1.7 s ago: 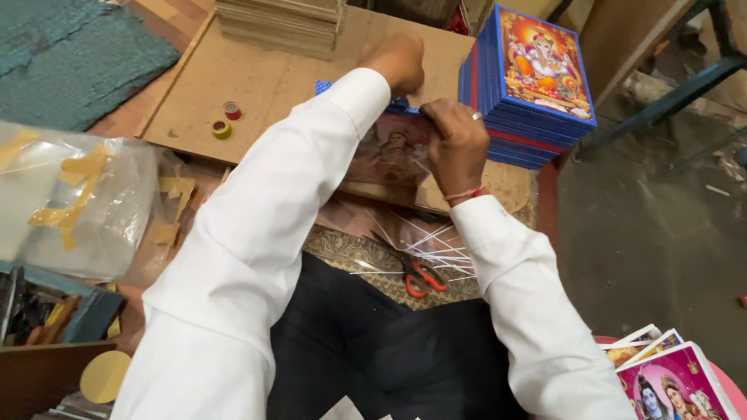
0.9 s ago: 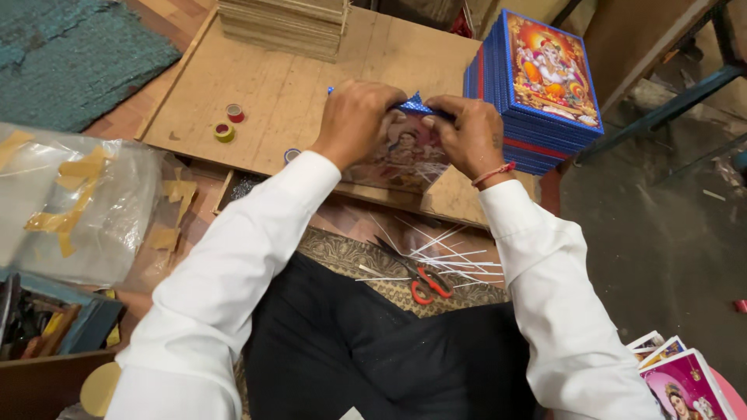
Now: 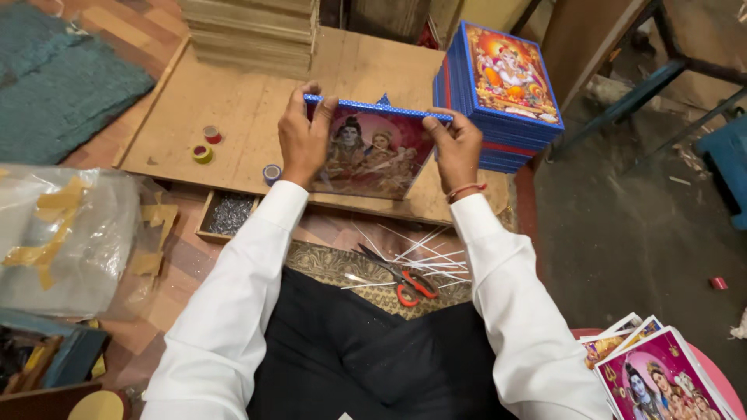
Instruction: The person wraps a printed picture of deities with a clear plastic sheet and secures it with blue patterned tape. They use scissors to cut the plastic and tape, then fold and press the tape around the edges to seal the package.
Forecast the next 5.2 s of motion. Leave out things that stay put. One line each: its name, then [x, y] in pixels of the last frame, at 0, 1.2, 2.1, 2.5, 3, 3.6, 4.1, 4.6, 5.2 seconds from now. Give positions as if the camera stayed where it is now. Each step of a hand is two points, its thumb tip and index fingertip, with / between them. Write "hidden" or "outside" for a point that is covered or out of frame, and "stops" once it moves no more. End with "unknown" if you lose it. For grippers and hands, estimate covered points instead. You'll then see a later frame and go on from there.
pink deity picture wrapped in clear plastic: [372, 149] [365, 153] [372, 158] [368, 157] [364, 162] [363, 164] [358, 164] [358, 166] [370, 162]
left hand: [328, 98]/[314, 87] [371, 122]/[379, 101] [372, 129]/[385, 109] [362, 125]/[387, 108] [383, 107]/[377, 106] [379, 114]/[379, 117] [383, 118]/[373, 116] [372, 108]/[372, 94] [375, 135]/[373, 114]
right hand: [427, 120]/[429, 114] [351, 175]/[365, 172] [344, 184]/[356, 177] [340, 187]/[356, 179] [390, 131]/[400, 116] [389, 135]/[395, 123] [390, 141]/[390, 120] [388, 143]/[388, 126] [383, 111]/[390, 120]

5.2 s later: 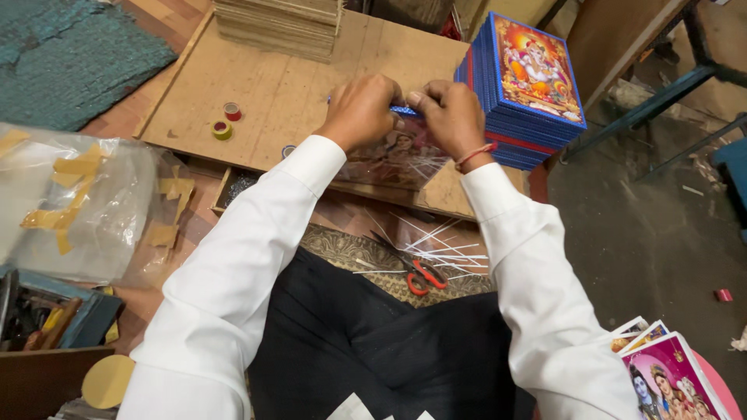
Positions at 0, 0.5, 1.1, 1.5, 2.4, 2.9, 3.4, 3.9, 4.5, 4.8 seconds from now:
pink deity picture wrapped in clear plastic: [391, 149] [397, 148] [391, 143] [402, 146] [377, 179] [386, 173] [380, 169] stops
blue patterned tape roll: [288, 152] [288, 152] [288, 152] [288, 152] [288, 152] [288, 152] [288, 152] [347, 184] [392, 238] [389, 239]
left hand: [399, 121]/[399, 100] [400, 111]/[396, 108] [355, 101]/[349, 91] [353, 177]/[333, 176] [316, 206]/[325, 214] [328, 209]/[329, 210] [306, 184]/[284, 171] [340, 203]/[335, 191] [384, 255]/[383, 245] [392, 255]/[386, 253]
right hand: [410, 98]/[416, 107] [430, 108]/[437, 115] [459, 118]/[457, 111] [481, 151]/[473, 157] [490, 225]/[493, 220] [456, 213]/[459, 200] [437, 221]/[442, 218] [393, 250]/[393, 250] [401, 246]/[399, 238] [399, 245]/[398, 245]

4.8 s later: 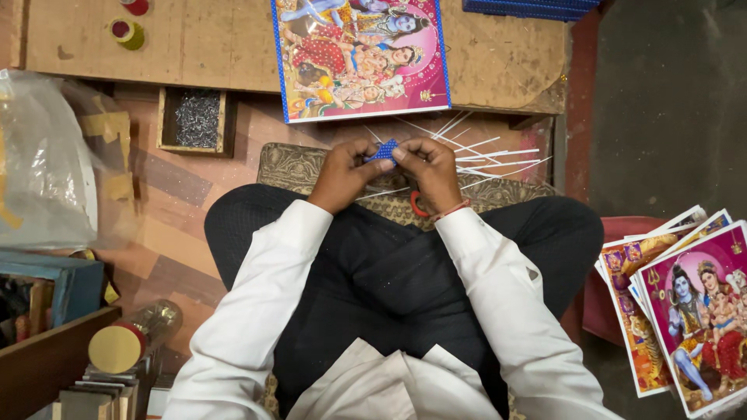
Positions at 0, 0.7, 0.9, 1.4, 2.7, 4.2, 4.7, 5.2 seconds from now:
blue patterned tape roll: [381, 153] [262, 140] [267, 145] [267, 142] [270, 134] [268, 142] [272, 140] [278, 140]
left hand: [390, 166]/[383, 163] [285, 147]/[253, 158] [284, 140]/[261, 133] [283, 139]/[278, 139] [292, 134]/[282, 133] [288, 138]/[281, 137] [286, 131]/[284, 131] [285, 128]/[287, 130]
right hand: [398, 152]/[397, 151] [448, 129]/[450, 133] [450, 127]/[453, 132] [451, 124]/[453, 131] [457, 120]/[462, 115] [459, 124]/[459, 116] [313, 158]/[290, 123] [425, 143]/[438, 98]

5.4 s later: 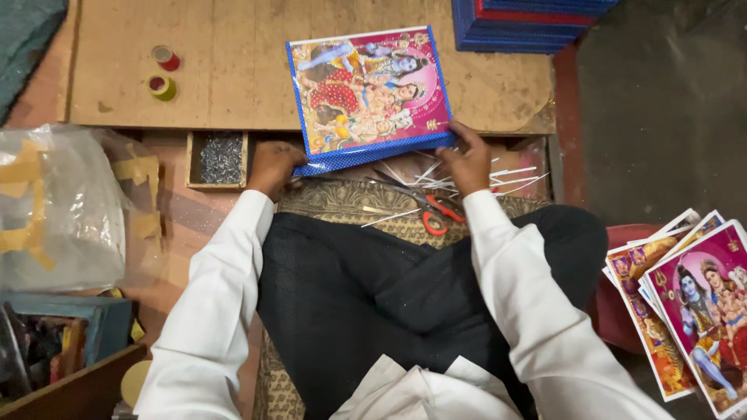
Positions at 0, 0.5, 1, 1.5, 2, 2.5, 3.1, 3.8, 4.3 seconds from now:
pink deity picture wrapped in clear plastic: [370, 93] [376, 105] [376, 105] [376, 105] [376, 105] [376, 105] [387, 98] [415, 92] [410, 157]
blue patterned tape roll: [296, 170] [298, 176] [308, 176] [326, 186] [325, 187] [316, 190] [289, 156] [247, 102] [247, 102]
orange-handled scissors: [425, 203] [426, 203] [415, 236] [373, 248] [369, 238] [370, 244] [408, 250] stops
left hand: [303, 155]/[305, 159] [308, 156]/[308, 155] [316, 152]/[319, 152] [337, 174]/[340, 167] [339, 174]/[345, 160] [327, 173]/[329, 157] [285, 104]/[261, 84] [347, 127]/[270, 72] [350, 148]/[342, 132]
right hand: [438, 147]/[449, 118] [428, 216]/[439, 196] [424, 230]/[416, 244] [384, 251]/[369, 250] [371, 244]/[364, 237] [371, 255]/[368, 243] [422, 157]/[415, 158] [450, 130]/[451, 104] [429, 136]/[416, 124]

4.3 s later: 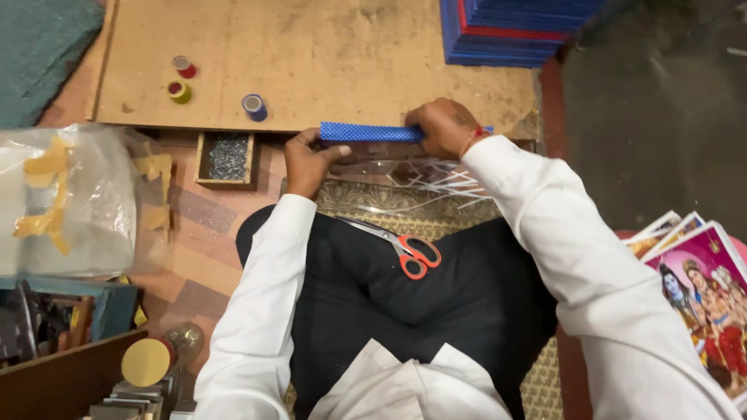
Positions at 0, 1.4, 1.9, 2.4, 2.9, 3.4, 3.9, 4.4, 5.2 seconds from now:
pink deity picture wrapped in clear plastic: [397, 152] [404, 155] [382, 150] [384, 147] [382, 150] [376, 151] [393, 158] [404, 148] [409, 146]
left hand: [346, 150]/[339, 135] [340, 126]/[333, 140] [347, 120]/[340, 138] [347, 116]/[340, 130] [347, 120]/[338, 128] [342, 122]/[339, 121] [366, 141]/[371, 135] [353, 140]/[340, 131] [323, 56]/[322, 65]
right hand: [419, 139]/[407, 128] [488, 131]/[490, 132] [425, 122]/[433, 100] [418, 120]/[427, 127] [423, 121]/[414, 113] [395, 140]/[390, 129] [403, 147]/[391, 133] [482, 135]/[482, 130] [509, 97]/[498, 92]

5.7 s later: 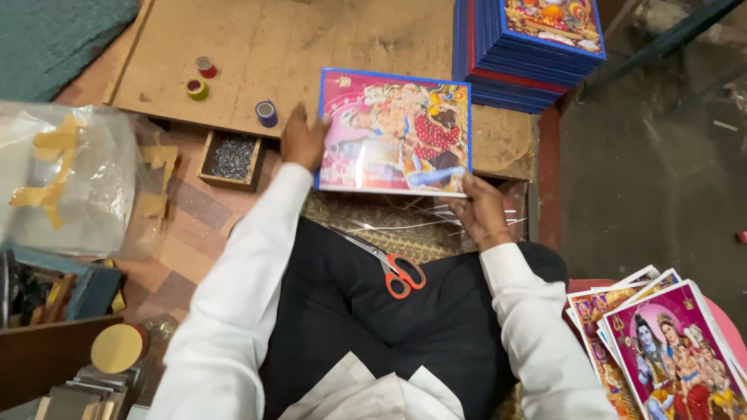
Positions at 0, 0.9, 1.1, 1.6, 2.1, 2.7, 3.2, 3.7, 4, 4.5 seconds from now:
pink deity picture wrapped in clear plastic: [393, 132] [371, 123] stops
blue patterned tape roll: [266, 113] [266, 113] [266, 113] [266, 115] [383, 201] [376, 200] [302, 188] [291, 187] stops
left hand: [330, 112]/[305, 100] [321, 156]/[322, 166] [315, 153]/[311, 165] [274, 123]/[266, 107] [378, 215]/[376, 205] [385, 214]/[375, 211] [320, 196]/[307, 196] [303, 188]/[297, 182] stops
right hand: [466, 175]/[452, 171] [410, 158]/[405, 166] [413, 155]/[407, 159] [381, 222]/[378, 216] [410, 195]/[394, 193] [393, 202]/[392, 203] [438, 180]/[441, 184] [440, 186]/[442, 191] stops

